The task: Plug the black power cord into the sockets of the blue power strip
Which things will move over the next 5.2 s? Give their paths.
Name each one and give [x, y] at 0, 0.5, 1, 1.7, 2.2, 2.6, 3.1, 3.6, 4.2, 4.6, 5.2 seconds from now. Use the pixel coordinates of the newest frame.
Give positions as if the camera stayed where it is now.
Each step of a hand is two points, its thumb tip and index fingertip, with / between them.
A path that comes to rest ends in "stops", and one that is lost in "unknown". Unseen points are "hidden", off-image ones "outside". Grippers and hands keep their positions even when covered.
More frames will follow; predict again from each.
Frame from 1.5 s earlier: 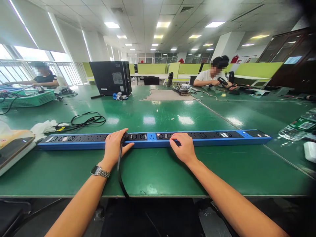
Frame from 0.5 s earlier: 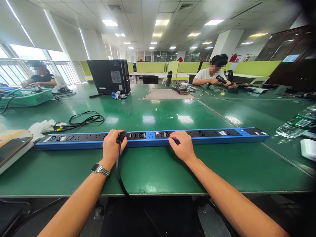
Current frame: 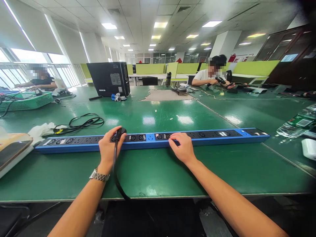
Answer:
black power cord with plug: [115, 163] [150, 162] [153, 163] [152, 162] [155, 158] [197, 150] [207, 156] [195, 156] [191, 158] [191, 157] [194, 155]
left hand: [128, 135]/[124, 129] [152, 137]/[152, 131] [151, 143]/[153, 130] [148, 141]/[146, 128] [148, 140]/[147, 131] [152, 144]/[147, 132] [152, 144]/[147, 132] [152, 144]/[147, 132] [152, 143]/[148, 132] [152, 143]/[147, 131] [156, 143]/[152, 129]
right hand: [170, 139]/[169, 142] [170, 139]/[169, 141] [154, 133]/[158, 143] [154, 139]/[153, 137] [150, 131]/[151, 131] [180, 126]/[180, 123] [182, 129]/[182, 128] [175, 130]/[174, 130] [172, 134]/[174, 131] [172, 134]/[177, 134] [168, 128]/[169, 131]

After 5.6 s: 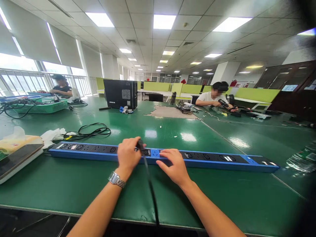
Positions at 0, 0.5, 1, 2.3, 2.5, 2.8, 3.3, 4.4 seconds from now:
black power cord with plug: [148, 172] [126, 177] [123, 177] [123, 179] [122, 176] [151, 177] [156, 180] [156, 180]
left hand: [141, 144]/[140, 139] [133, 148]/[131, 144] [132, 153]/[132, 145] [129, 153]/[132, 147] [131, 150]/[131, 143] [152, 150]/[154, 143] [156, 157]/[158, 147] [152, 156]/[156, 145]
right hand: [158, 160]/[159, 155] [174, 154]/[173, 156] [175, 154]/[174, 156] [174, 153]/[174, 156] [174, 153]/[173, 156] [174, 153]/[173, 157] [168, 156]/[167, 154] [154, 152]/[155, 149]

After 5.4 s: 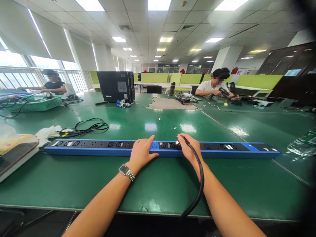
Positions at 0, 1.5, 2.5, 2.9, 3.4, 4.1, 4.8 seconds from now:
black power cord with plug: [201, 170] [193, 174] [193, 173] [202, 171] [212, 172] [197, 172] [204, 172]
left hand: [157, 154]/[154, 136] [156, 154]/[155, 138] [156, 154]/[155, 138] [156, 154]/[155, 138] [156, 154]/[155, 138] [156, 154]/[156, 140] [156, 154]/[156, 142]
right hand: [179, 136]/[176, 137] [177, 146]/[179, 139] [177, 145]/[180, 144] [182, 139]/[184, 143] [188, 137]/[184, 142] [178, 142]/[179, 140] [182, 141]/[180, 140]

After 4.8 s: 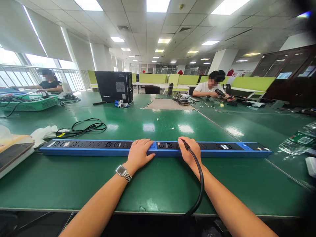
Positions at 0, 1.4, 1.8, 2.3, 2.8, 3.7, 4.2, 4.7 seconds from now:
black power cord with plug: [200, 171] [196, 171] [193, 171] [187, 176] [193, 173] [192, 172] [192, 171] [204, 171]
right hand: [179, 140]/[177, 140] [175, 143]/[176, 140] [179, 148]/[175, 147] [176, 153]/[172, 153] [180, 144]/[178, 144] [177, 146]/[179, 143] [176, 145]/[178, 145] [182, 139]/[182, 139]

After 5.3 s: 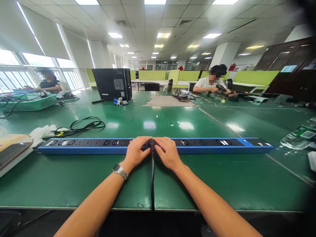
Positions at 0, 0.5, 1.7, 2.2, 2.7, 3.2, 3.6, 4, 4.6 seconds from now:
black power cord with plug: [153, 169] [151, 168] [154, 170] [155, 171] [155, 170] [154, 170] [133, 166] [110, 170] [123, 170]
left hand: [150, 147]/[152, 138] [147, 144]/[151, 136] [149, 146]/[153, 140] [149, 146]/[153, 140] [149, 145]/[151, 137] [148, 144]/[151, 138] [132, 132]/[131, 128] [122, 133]/[122, 133] [128, 139]/[127, 138]
right hand: [156, 146]/[151, 140] [162, 144]/[158, 145] [155, 148]/[149, 141] [157, 145]/[149, 141] [165, 141]/[161, 140] [163, 142]/[159, 142] stops

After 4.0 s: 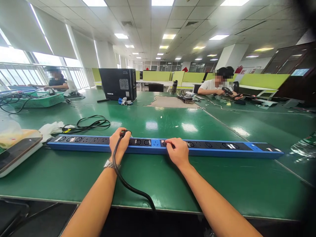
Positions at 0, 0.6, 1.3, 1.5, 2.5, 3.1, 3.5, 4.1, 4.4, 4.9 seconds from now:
black power cord with plug: [116, 167] [128, 168] [120, 169] [119, 170] [120, 170] [121, 170] stops
left hand: [128, 132]/[128, 132] [134, 138]/[133, 137] [131, 136]/[132, 136] [131, 137]/[131, 137] [133, 148]/[131, 137] [133, 144]/[130, 138] [131, 142]/[131, 138] stops

